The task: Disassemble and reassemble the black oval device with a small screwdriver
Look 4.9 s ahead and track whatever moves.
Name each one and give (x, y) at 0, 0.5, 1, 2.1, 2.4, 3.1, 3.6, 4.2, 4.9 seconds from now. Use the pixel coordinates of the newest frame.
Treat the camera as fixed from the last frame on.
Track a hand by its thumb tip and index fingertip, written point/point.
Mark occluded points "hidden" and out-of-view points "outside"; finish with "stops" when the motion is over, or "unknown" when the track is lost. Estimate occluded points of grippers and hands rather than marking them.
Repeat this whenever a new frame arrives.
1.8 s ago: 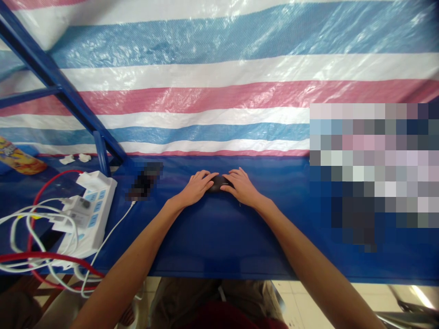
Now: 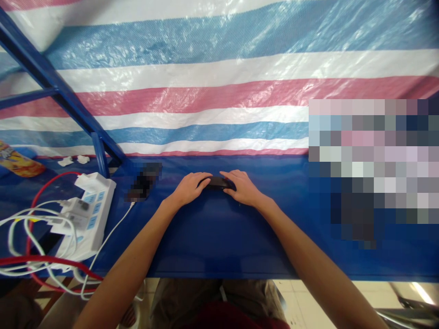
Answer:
small red-collared screwdriver: (239, 200) (237, 189) (237, 172) stops
left hand: (211, 183)/(213, 178) (216, 191)/(222, 181) stops
right hand: (224, 191)/(220, 173) (231, 178)/(233, 173) (241, 167)/(246, 154) (239, 170)/(240, 155) stops

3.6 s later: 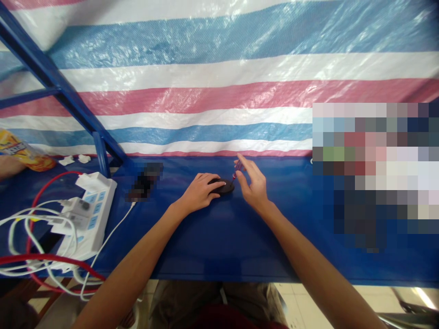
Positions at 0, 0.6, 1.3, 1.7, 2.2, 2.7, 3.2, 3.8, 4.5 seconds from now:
small red-collared screwdriver: (235, 174) (236, 176) (237, 175) (245, 172) (239, 191) (239, 192) (239, 195) (240, 201) (240, 201)
black mouse top shell: hidden hidden hidden hidden hidden (221, 188) (219, 189) (219, 185) (217, 179)
left hand: (220, 194)/(225, 184) (220, 194)/(226, 184) (220, 194)/(225, 184) (213, 192)/(225, 179) (212, 181)/(215, 175) (215, 185)/(219, 178) (215, 200)/(219, 178) (217, 193)/(219, 178) (207, 176)/(207, 167)
right hand: (238, 173)/(238, 156) (240, 171)/(239, 158) (240, 171)/(240, 155) (254, 166)/(257, 150) (238, 178)/(238, 175) (237, 175)/(237, 173) (220, 199)/(217, 184) (224, 188)/(219, 176) (231, 180)/(224, 170)

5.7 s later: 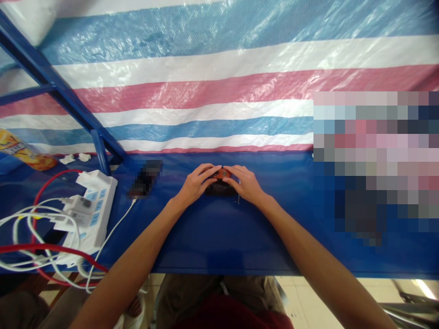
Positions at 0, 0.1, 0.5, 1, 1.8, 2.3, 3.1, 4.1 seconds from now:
black mouse top shell: (217, 173) (217, 173) (217, 173) (217, 173) (217, 173) (218, 173) (219, 172) (219, 184)
small orange and green circuit board: (221, 175) (220, 176) (221, 178) (220, 174) (220, 184) (218, 188) (217, 189) hidden
left hand: (214, 178)/(219, 167) (210, 176)/(219, 168) (218, 183)/(218, 167) (217, 179)/(216, 169) (215, 186)/(216, 180) (215, 188)/(215, 184) (217, 182)/(214, 158) (215, 195)/(219, 167)
right hand: (225, 179)/(222, 168) (225, 179)/(221, 171) (226, 174)/(233, 187) (226, 175)/(228, 185) (230, 170)/(229, 180) (229, 174)/(225, 173) (235, 164)/(234, 168) (224, 191)/(217, 176)

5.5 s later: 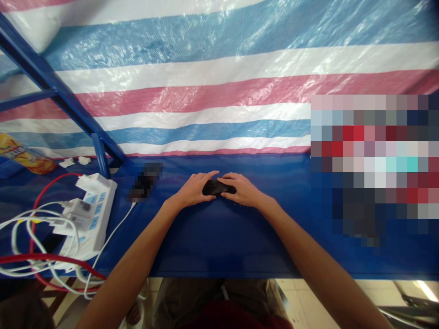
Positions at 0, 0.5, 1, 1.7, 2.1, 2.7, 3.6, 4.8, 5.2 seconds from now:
small red-collared screwdriver: (238, 196) (238, 196) (238, 196) (238, 196) (238, 196) (238, 196) (243, 176) (234, 167) (230, 167)
left hand: (215, 196)/(218, 173) (214, 197)/(218, 173) (216, 196)/(217, 173) (215, 196)/(218, 174) (215, 192)/(216, 172) (218, 194)/(220, 177) (220, 194)/(224, 180) (211, 172)/(210, 170) (210, 171)/(209, 169)
right hand: (223, 194)/(217, 180) (223, 194)/(216, 180) (222, 193)/(216, 180) (224, 195)/(218, 177) (228, 193)/(218, 177) (228, 176)/(227, 174) (248, 161)/(250, 158) (244, 163)/(255, 164) (240, 166)/(247, 164)

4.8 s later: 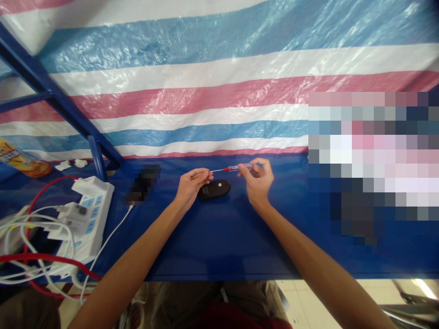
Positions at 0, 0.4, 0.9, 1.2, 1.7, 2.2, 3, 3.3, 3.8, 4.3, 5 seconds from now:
small red-collared screwdriver: (230, 169) (227, 169) (225, 170) (224, 170) (237, 166) (239, 174) (235, 175) stops
left hand: (209, 173)/(208, 171) (208, 173)/(207, 170) (208, 173)/(206, 171) (205, 171)/(203, 169) (213, 179)/(213, 177) (220, 198)/(226, 186) stops
right hand: (241, 165)/(252, 165) (237, 167)/(244, 166) (234, 168)/(236, 165) (233, 169)/(232, 167) (246, 160)/(247, 163) (241, 166)/(243, 171) (241, 170)/(237, 158) stops

